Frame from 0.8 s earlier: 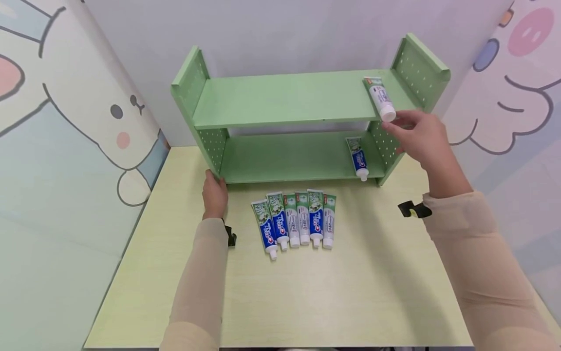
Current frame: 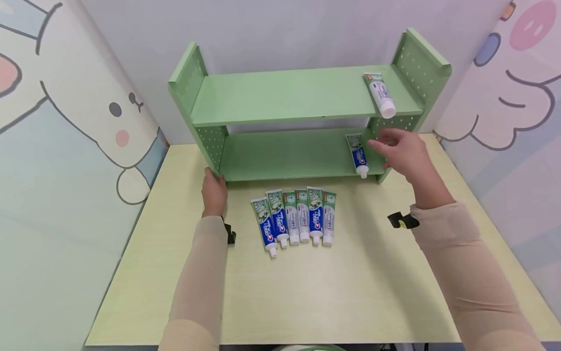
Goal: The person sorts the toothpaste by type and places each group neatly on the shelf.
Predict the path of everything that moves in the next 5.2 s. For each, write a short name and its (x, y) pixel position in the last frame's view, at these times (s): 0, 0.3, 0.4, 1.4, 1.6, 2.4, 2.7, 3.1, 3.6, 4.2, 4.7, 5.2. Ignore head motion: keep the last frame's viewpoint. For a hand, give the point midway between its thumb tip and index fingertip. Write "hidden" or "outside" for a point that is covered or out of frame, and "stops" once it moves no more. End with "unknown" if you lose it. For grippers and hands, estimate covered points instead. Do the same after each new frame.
right hand: (376, 135) (371, 143) (371, 144) (355, 167) (352, 172) (344, 184) (342, 188) (338, 194) (336, 200) (335, 207) (335, 210) (331, 215)

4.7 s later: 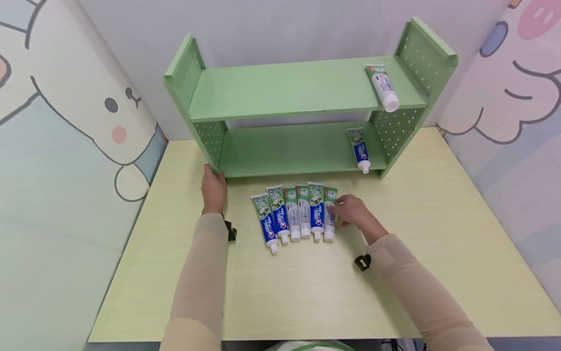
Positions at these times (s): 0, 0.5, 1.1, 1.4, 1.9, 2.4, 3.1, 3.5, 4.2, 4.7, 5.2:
white and green toothpaste tube: (330, 214) (330, 214) (330, 214) (330, 214) (335, 212) (336, 208) (335, 197) (334, 194) (332, 184) (333, 172) (336, 161)
right hand: (336, 206) (333, 211) (332, 216) (333, 215) (338, 209) (339, 204) (339, 194) (338, 192) (336, 182) (338, 170) (341, 160)

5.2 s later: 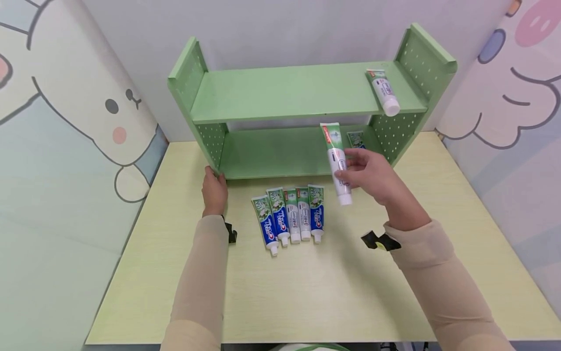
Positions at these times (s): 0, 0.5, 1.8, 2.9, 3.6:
white and green toothpaste tube: (337, 164) (342, 148) (344, 95) stops
right hand: (341, 163) (346, 148) (346, 93) (344, 85) (343, 86)

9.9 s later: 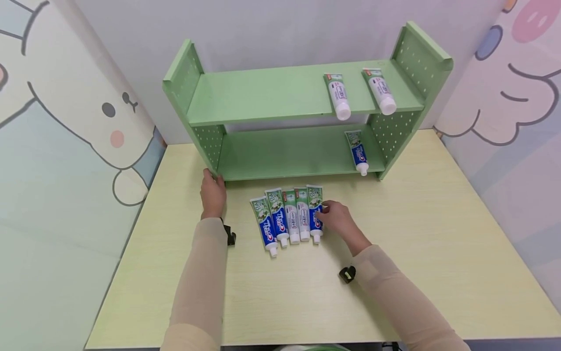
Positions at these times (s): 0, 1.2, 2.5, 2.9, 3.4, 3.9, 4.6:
blue and green Crest toothpaste tube: (316, 214) (315, 213) (314, 210) (316, 205) (317, 205) (319, 199) (325, 189)
right hand: (321, 210) (320, 210) (318, 205) (320, 200) (321, 202) (324, 196) (330, 185)

